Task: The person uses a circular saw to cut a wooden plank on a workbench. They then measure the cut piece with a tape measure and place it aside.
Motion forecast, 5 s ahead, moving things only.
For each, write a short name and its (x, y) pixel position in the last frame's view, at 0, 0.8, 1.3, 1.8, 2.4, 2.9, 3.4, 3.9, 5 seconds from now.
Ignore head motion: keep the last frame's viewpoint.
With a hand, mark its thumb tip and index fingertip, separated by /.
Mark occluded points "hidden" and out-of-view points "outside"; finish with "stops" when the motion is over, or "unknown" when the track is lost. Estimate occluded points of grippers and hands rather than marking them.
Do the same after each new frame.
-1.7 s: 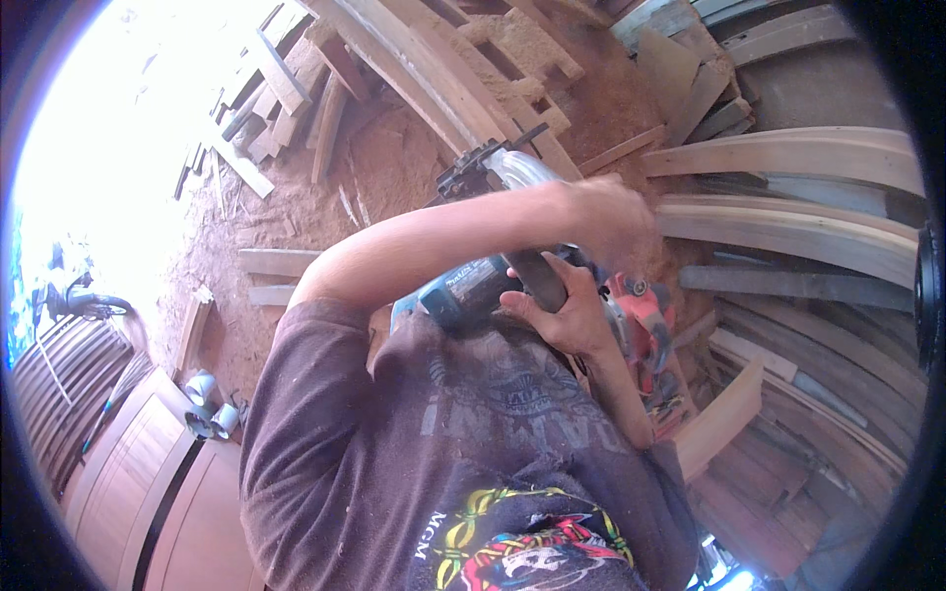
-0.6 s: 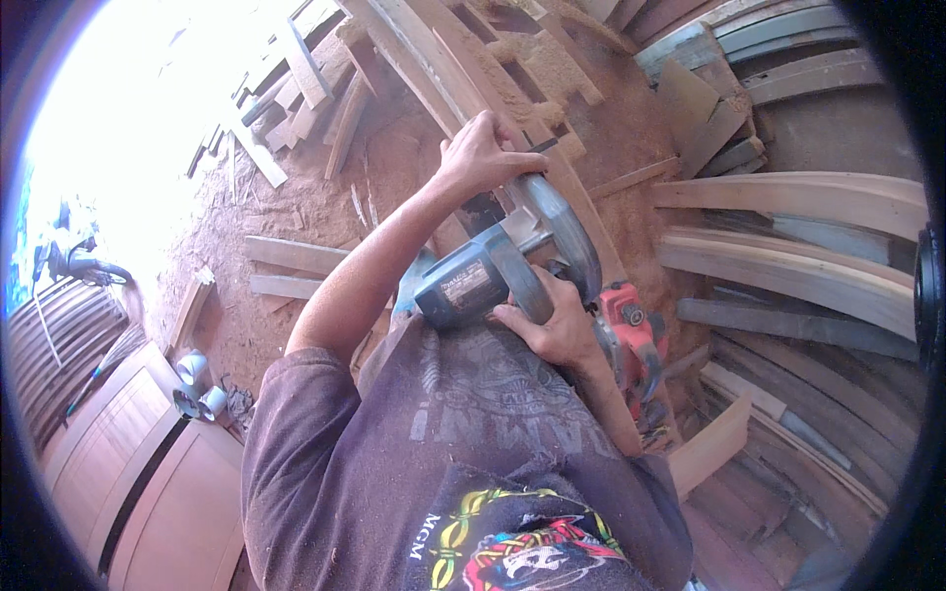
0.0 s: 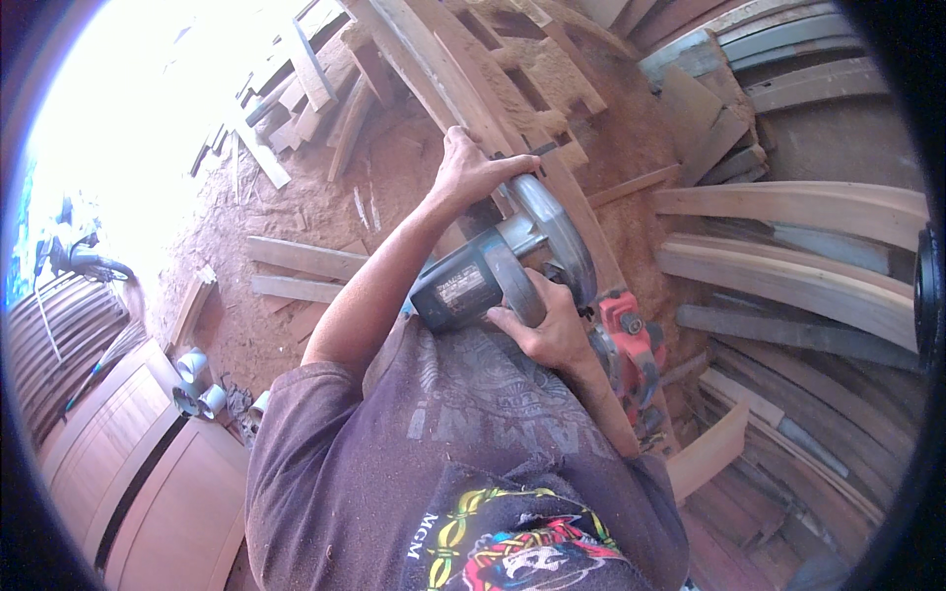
circular saw: (503, 256) (496, 246) (492, 240) (488, 236) (482, 227) (479, 222) (474, 215) (471, 208) (470, 194)
left hand: (532, 163)/(468, 142) (526, 155)/(462, 136) (522, 150)/(458, 132) (516, 146)/(453, 128) (509, 138)/(447, 120) (507, 132)/(443, 113) (504, 124)/(439, 111) (499, 117)/(438, 107) (454, 125)/(450, 101)
right hand: (495, 312)/(508, 298) (488, 305)/(499, 289) (481, 300)/(490, 277) (476, 294)/(483, 266) (471, 285)/(478, 258) (467, 278)/(474, 253) (462, 272)/(468, 243) (458, 265)/(464, 238) (451, 247)/(463, 231)

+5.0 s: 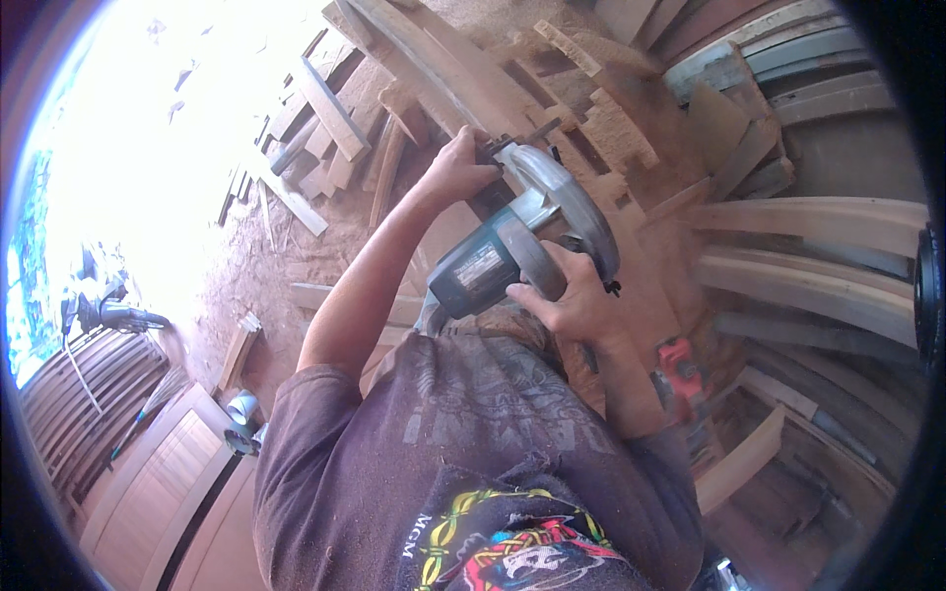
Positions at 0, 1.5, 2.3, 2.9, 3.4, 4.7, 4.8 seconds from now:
circular saw: (520, 233) (510, 223) (504, 217) (500, 213) (495, 209) (486, 204) (486, 203)
left hand: (493, 164)/(484, 140) (474, 158)/(477, 131) (467, 152)/(473, 125) (467, 146)/(470, 124) (465, 142)/(467, 117) (454, 132)/(457, 106) (454, 132)/(456, 107)
right hand: (513, 289)/(522, 272) (504, 287)/(509, 258) (496, 286)/(505, 257) (494, 282)/(498, 251) (489, 278)/(495, 250) (477, 276)/(485, 249) (477, 277)/(485, 250)

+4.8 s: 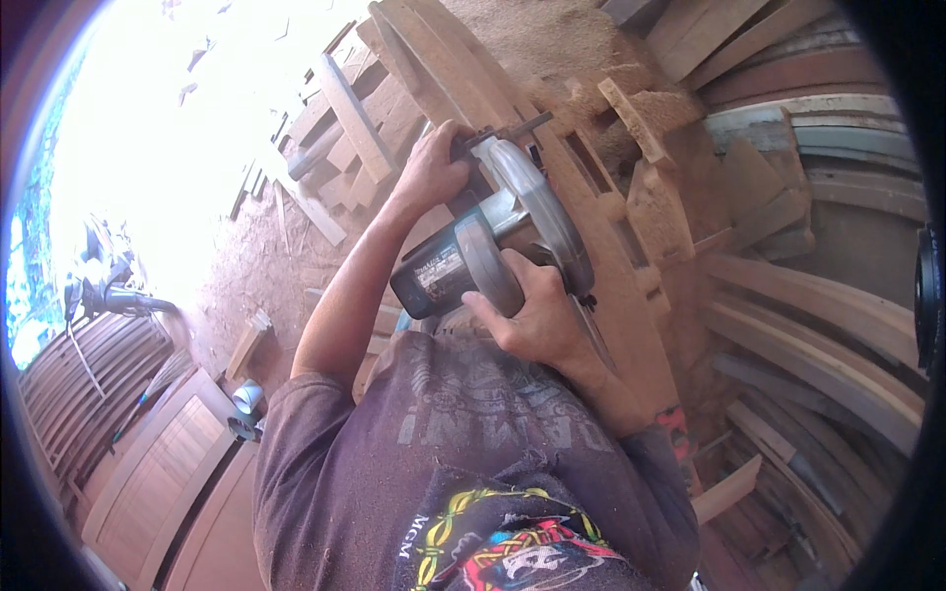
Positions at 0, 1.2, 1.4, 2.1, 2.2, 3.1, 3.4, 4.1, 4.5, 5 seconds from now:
circular saw: (488, 229) (474, 209) (472, 208) (464, 196) (462, 195) (450, 179) (446, 174) (428, 151) (418, 136) (408, 121)
left hand: (464, 158)/(467, 133) (452, 142)/(455, 115) (452, 141)/(455, 115) (445, 131)/(449, 105) (441, 130)/(447, 102) (431, 119)/(436, 92) (427, 114)/(434, 88) (411, 98)/(420, 73) (406, 85)/(413, 66) (402, 75)/(408, 59)
right hand: (473, 297)/(482, 274) (452, 279)/(466, 256) (451, 280)/(465, 256) (438, 266)/(453, 240) (437, 264)/(449, 238) (421, 245)/(434, 218) (415, 236)/(429, 210) (393, 207)/(408, 180) (380, 188)/(396, 164) (368, 168)/(385, 144)

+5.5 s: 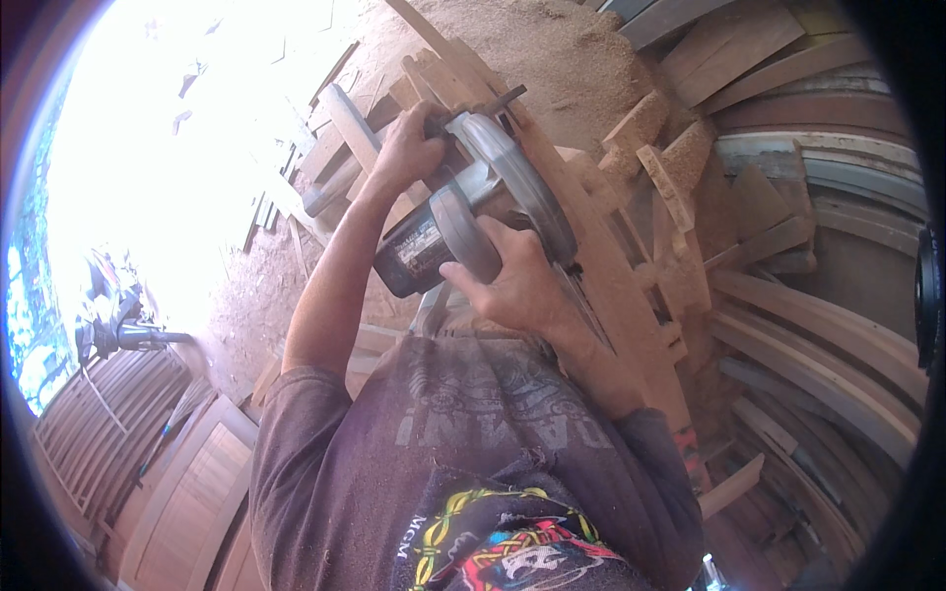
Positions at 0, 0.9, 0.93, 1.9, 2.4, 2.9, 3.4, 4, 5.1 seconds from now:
circular saw: (466, 201) (450, 166) (451, 165) (430, 142) (419, 138) (405, 128) (393, 110) (427, 224) (438, 461)
left hand: (438, 140)/(439, 113) (422, 118)/(421, 96) (422, 117)/(421, 96) (398, 98)/(412, 73) (399, 91)/(407, 71) (386, 86)/(398, 69) (380, 76)/(392, 58) (380, 78)/(371, 44) (451, 408)/(439, 408)
right hand: (449, 268)/(457, 237) (418, 236)/(430, 205) (417, 233)/(429, 203) (382, 205)/(404, 185) (375, 199)/(397, 179) (366, 183)/(389, 172) (353, 161)/(373, 148) (429, 273)/(440, 242) (481, 421)/(474, 407)

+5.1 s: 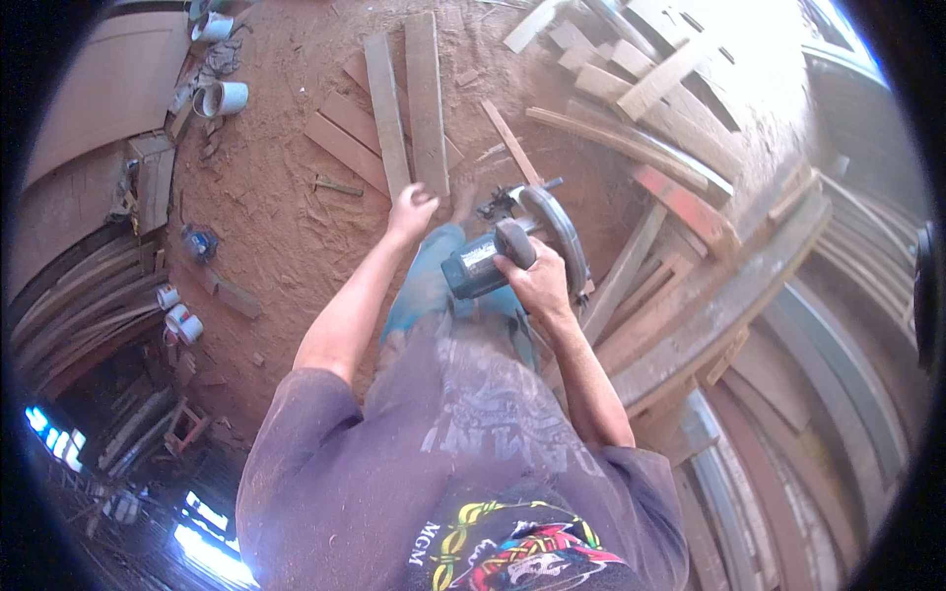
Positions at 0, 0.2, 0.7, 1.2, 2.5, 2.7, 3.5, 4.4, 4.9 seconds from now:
circular saw: (517, 244) (495, 196) (482, 81) (474, 94) stops
pale wooden plank with rough edge: (724, 303) (724, 303) (724, 303) (724, 303) (724, 303) (714, 312) (664, 321) (630, 443) (618, 343)
thin wood offcut strip: hidden hidden hidden hidden (720, 272) (719, 284) (725, 18) hidden hidden
left hand: (437, 201)/(420, 184) (438, 268)/(418, 249) (454, 277)/(431, 247) (454, 272)/(430, 247) (625, 338)/(623, 311) (658, 382)/(657, 323) (577, 49)/(577, 31) (488, 330)/(492, 309) (505, 416)/(504, 388)
right hand: (501, 260)/(509, 242) (488, 218)/(498, 210) (484, 97)/(491, 91) (463, 117)/(477, 107) (602, 380)/(634, 378) (608, 395)/(627, 396) (583, 390)/(595, 387) (541, 463)/(556, 462) (479, 395)/(501, 397)

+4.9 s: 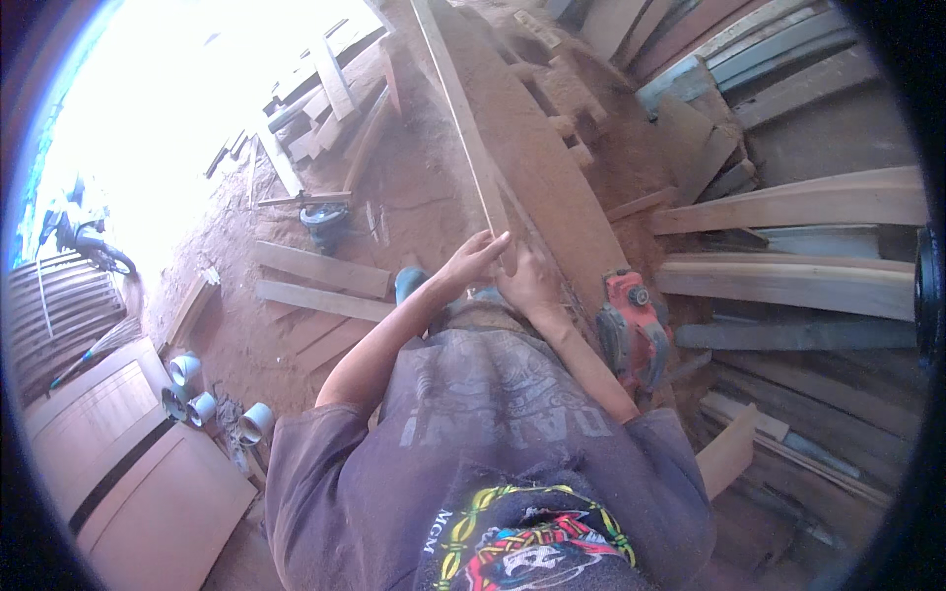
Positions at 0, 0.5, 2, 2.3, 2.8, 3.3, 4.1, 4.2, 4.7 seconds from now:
pale wooden plank with rough edge: (466, 126) (459, 158) (490, 188) (499, 209) (596, 251) (661, 278) (680, 383) (674, 403) (649, 421)
tape measure: hidden hidden hidden hidden (630, 476) (630, 476) (583, 482) (555, 504) (528, 496)
left hand: (509, 238)/(503, 240) (486, 219)/(509, 228) (484, 233)/(502, 249) (480, 176)/(493, 186) (607, 270)/(617, 256) (704, 350)/(709, 327) (709, 413)/(715, 399) (703, 420)/(707, 406) (676, 442)/(671, 429)
right hand: (495, 263)/(515, 246) (513, 277)/(518, 251) (505, 311)/(516, 301) (526, 359)/(544, 354) (583, 440)/(570, 420) (626, 455)/(638, 473) (593, 500)/(592, 476) (582, 513)/(586, 491) (557, 498)/(552, 490)

